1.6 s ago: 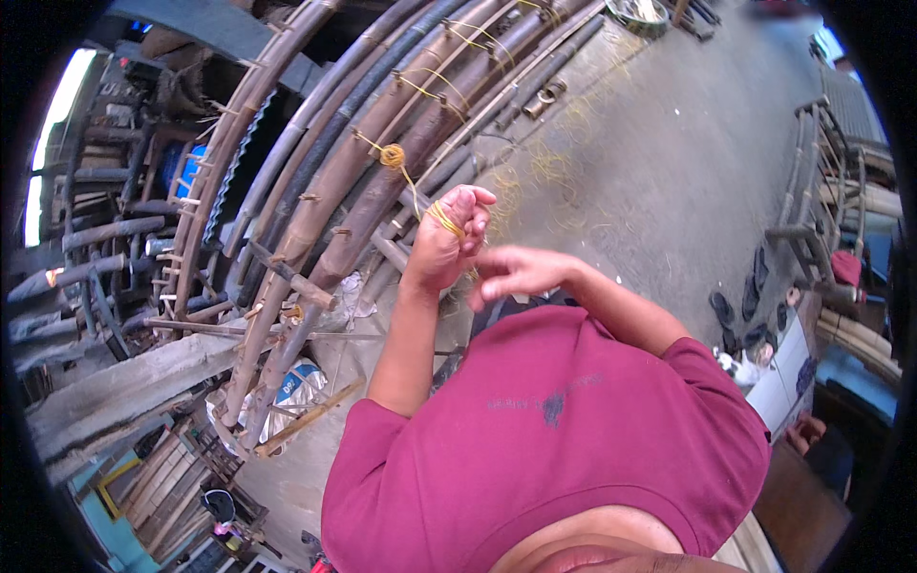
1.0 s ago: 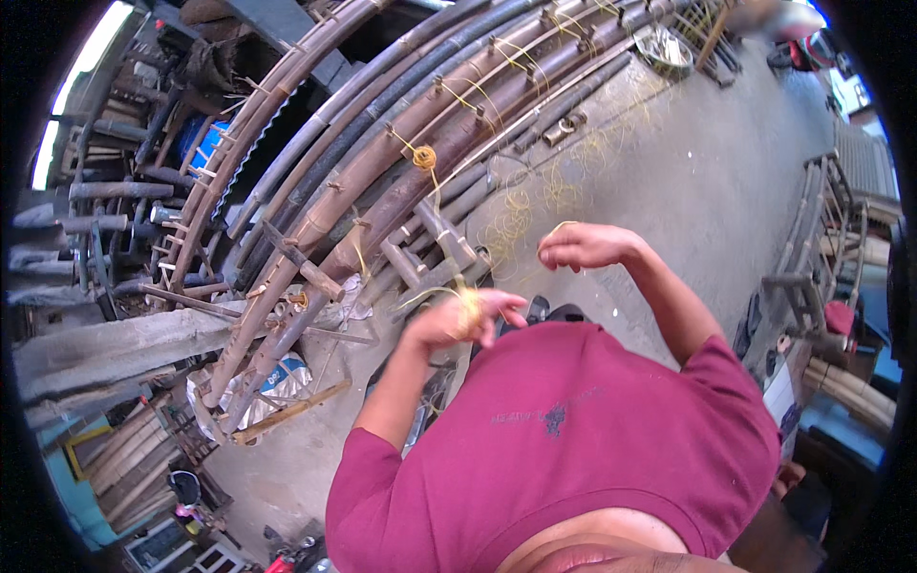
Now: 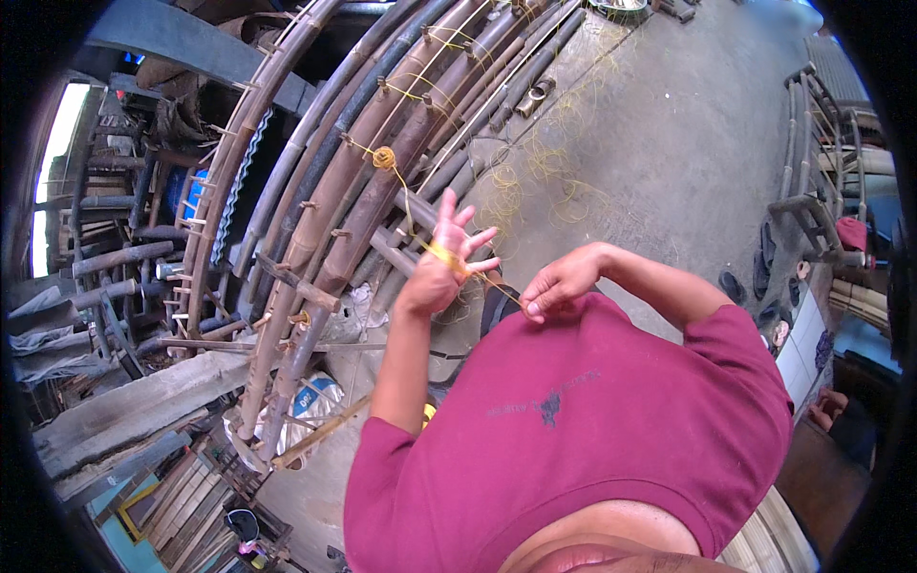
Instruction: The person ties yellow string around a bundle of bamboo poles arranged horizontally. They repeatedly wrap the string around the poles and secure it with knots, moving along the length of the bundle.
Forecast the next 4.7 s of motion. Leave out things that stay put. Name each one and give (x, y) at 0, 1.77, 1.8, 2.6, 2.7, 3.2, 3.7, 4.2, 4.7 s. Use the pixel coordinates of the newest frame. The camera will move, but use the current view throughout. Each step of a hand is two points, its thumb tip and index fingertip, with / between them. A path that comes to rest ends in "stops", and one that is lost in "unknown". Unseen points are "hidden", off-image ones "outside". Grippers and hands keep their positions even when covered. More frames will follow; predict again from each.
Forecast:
yellow string: (447, 259) (424, 294) (421, 285) (376, 231) (364, 224) (347, 239) (348, 239) (352, 233) (359, 223)
left hand: (458, 226)/(470, 205) (452, 264)/(482, 268) (452, 264)/(478, 269) (405, 249)/(416, 233) (406, 242)/(415, 224) (379, 233)/(389, 224) (382, 234)/(392, 226) (389, 227)/(399, 222) (394, 219)/(404, 214)
right hand: (526, 259)/(532, 271) (461, 264)/(458, 265) (460, 260)/(462, 261) (424, 227)/(430, 223) (416, 226)/(416, 228) (398, 163)/(395, 153) (402, 158)/(400, 152) (414, 150)/(422, 146) (401, 168)/(406, 163)

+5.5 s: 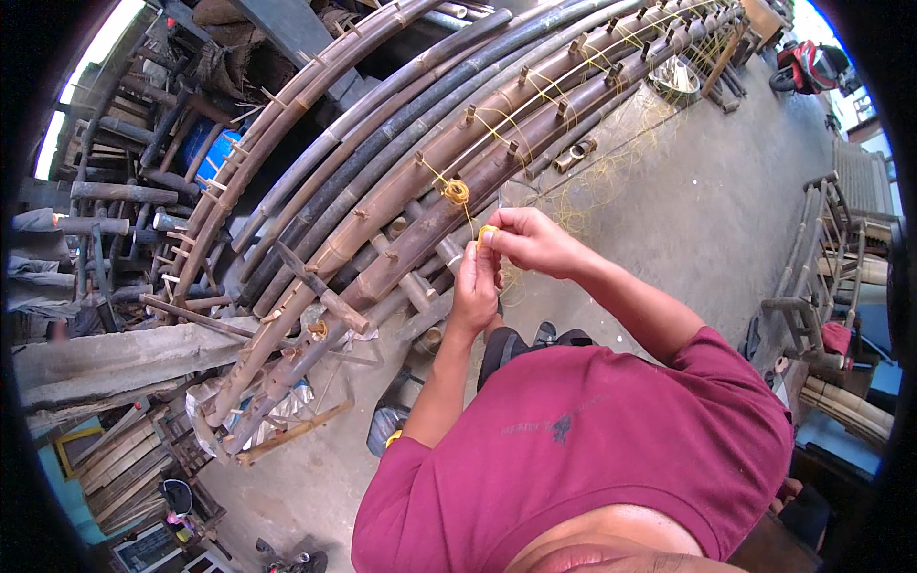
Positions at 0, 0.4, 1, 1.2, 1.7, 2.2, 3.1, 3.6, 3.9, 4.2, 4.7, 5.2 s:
yellow string: (487, 236) (507, 234) (523, 255) (490, 237) (534, 285) (485, 232) stops
yellow string: (496, 132) (496, 132) (496, 132) (496, 132) (496, 132) (506, 137) (526, 169) (562, 270) (567, 278) (555, 273) (555, 272) (548, 254)
left hand: (484, 245)/(498, 256) (496, 252)/(502, 262) (513, 261)/(515, 272) (480, 244)/(491, 255) (532, 279)/(534, 290) (470, 145)/(470, 144) (445, 102)/(440, 110) (579, 279)/(583, 285) (581, 274)/(580, 269) (568, 277)/(564, 262) (552, 282)/(552, 236) (569, 237)/(568, 226)
right hand: (484, 238)/(481, 237) (519, 218)/(494, 248) (538, 218)/(519, 247) (510, 248)/(491, 268) (528, 222)/(520, 251) (518, 160)/(527, 156) (536, 192)/(539, 207) (593, 297)/(593, 310) (600, 265)/(597, 280) (601, 271)/(599, 281) (589, 256)/(584, 262) (583, 313)/(582, 323)

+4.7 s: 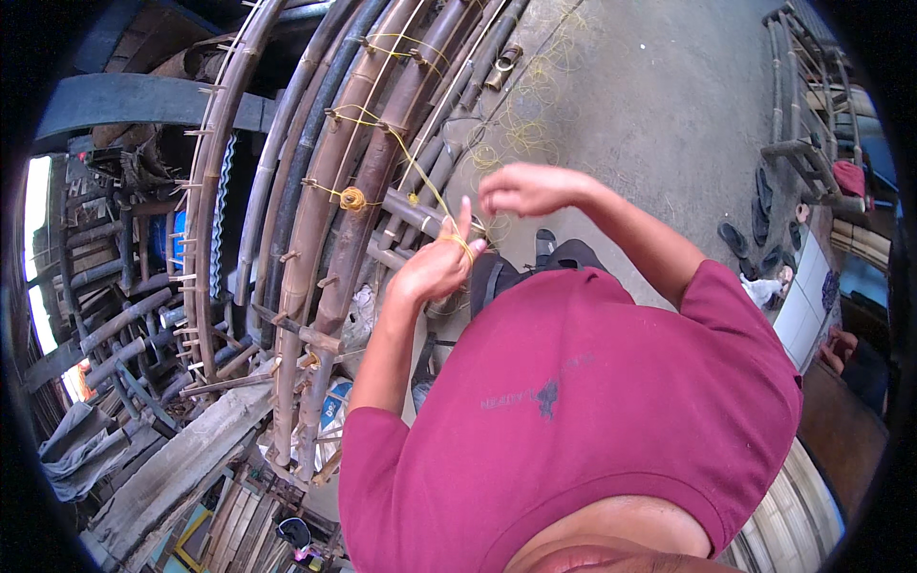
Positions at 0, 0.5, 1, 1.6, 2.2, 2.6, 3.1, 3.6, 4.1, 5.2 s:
yellow string: (461, 245) (432, 239) (452, 242) (450, 254) (423, 285) (420, 249) (372, 246) (368, 246) (364, 244) (385, 207)
left hand: (478, 244)/(459, 197) (449, 212)/(465, 184) (467, 223)/(455, 198) (471, 229)/(475, 198) (454, 263)/(475, 285) (443, 258)/(458, 262) (393, 250)/(397, 229) (380, 236)/(386, 228) (375, 234)/(385, 226) (406, 216)/(423, 213)
right hand: (492, 213)/(494, 218) (509, 275)/(516, 282) (499, 199)/(507, 210) (482, 199)/(486, 212) (460, 273)/(458, 268) (443, 229)/(442, 223) (414, 235)/(421, 227) (369, 185)/(372, 178) (359, 186)/(357, 179) (396, 178)/(400, 186)

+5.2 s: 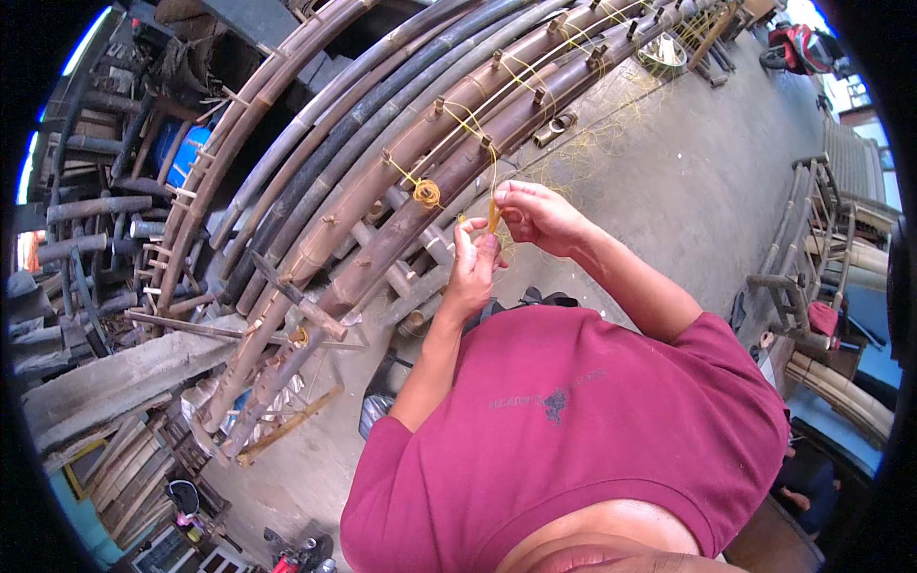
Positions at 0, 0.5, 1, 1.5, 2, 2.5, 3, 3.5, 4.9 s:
yellow string: (493, 218) (511, 204) (555, 246) (554, 232) (523, 234) (520, 221) (517, 205) stops
yellow string: (466, 115) (466, 115) (466, 115) (466, 115) (466, 115) (466, 115) (466, 115) (466, 118) (505, 208)
left hand: (488, 233)/(500, 236) (496, 218)/(498, 229) (538, 239)/(534, 253) (534, 233)/(527, 250) (526, 246)/(524, 219) (496, 245)/(499, 226) (472, 181)/(484, 186) (466, 165)/(475, 166) (527, 193)/(538, 195)
right hand: (501, 195)/(500, 204) (519, 202)/(493, 224) (524, 184)/(515, 212) (554, 180)/(531, 210) (427, 189)/(421, 182) (426, 195)/(424, 187) (483, 178)/(483, 177) (478, 131)/(486, 133) (553, 210)/(554, 223)

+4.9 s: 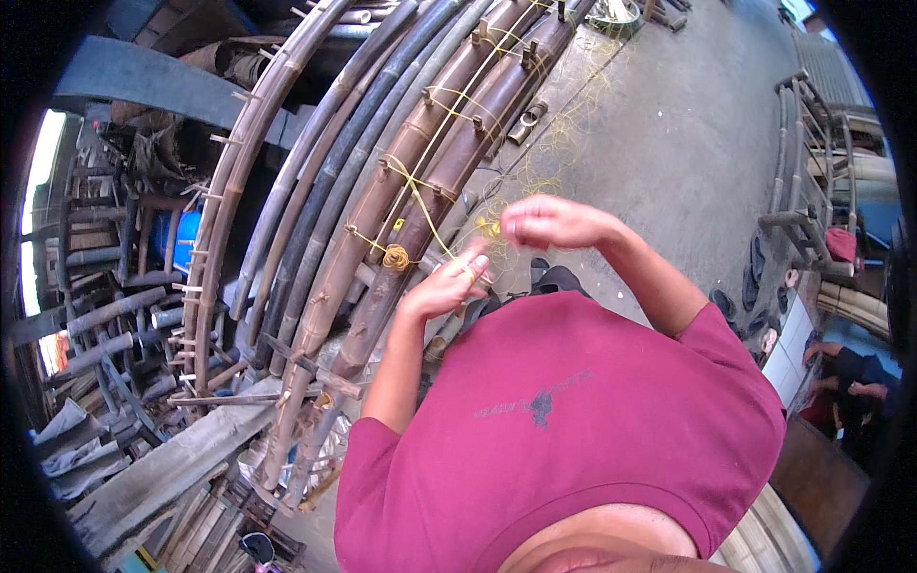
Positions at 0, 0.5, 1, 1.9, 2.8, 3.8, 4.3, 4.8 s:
yellow string: (461, 266) (456, 271) (431, 254) (431, 250) (415, 195) (406, 183) (460, 239) (435, 204)
left hand: (479, 246)/(498, 236) (482, 245)/(501, 226) (443, 224)/(470, 199) (407, 241)/(426, 247) (424, 209)/(439, 191) (410, 198)/(424, 201) (431, 240)/(435, 250) (412, 210)/(410, 226)
right hand: (511, 254)/(517, 264) (519, 240)/(525, 247) (509, 266)/(518, 270) (434, 226)/(452, 228) (434, 211)/(425, 215) (408, 190)/(414, 173) (435, 157)/(415, 202) (451, 156)/(426, 190)

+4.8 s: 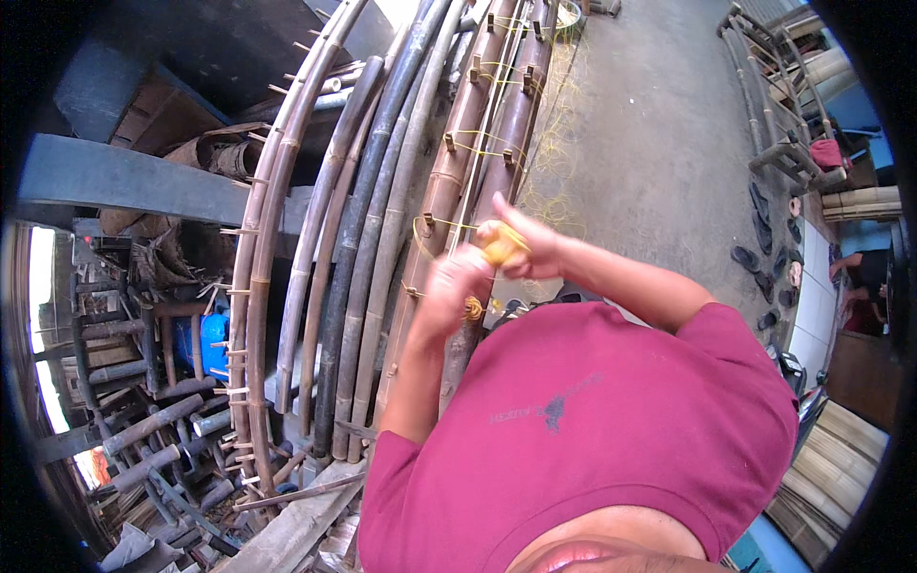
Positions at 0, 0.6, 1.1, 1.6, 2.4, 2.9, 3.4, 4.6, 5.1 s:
orange-yellow coil of bands: (473, 308) (473, 308) (473, 308) (467, 307) (520, 129) (533, 20) (536, 26) stops
yellow string: (504, 246) (468, 233) (357, 245) hidden hidden hidden hidden hidden hidden
yellow string: hidden hidden hidden hidden hidden hidden hidden (521, 191) (535, 216)
left hand: (480, 259)/(483, 275) (454, 255)/(459, 274) (345, 262)/(324, 260) (430, 301)/(426, 291) (512, 138)/(507, 138) (517, 35)/(518, 38) (525, 44)/(525, 46) (528, 175)/(544, 176) (551, 194)/(572, 195)
right hand: (498, 197)/(485, 236) (497, 204)/(477, 249) (477, 294)/(468, 282) (475, 306)/(477, 304) (523, 145)/(528, 141) (530, 33)/(533, 36) (531, 47)/(534, 51) (575, 219)/(583, 231) (582, 198)/(588, 213)

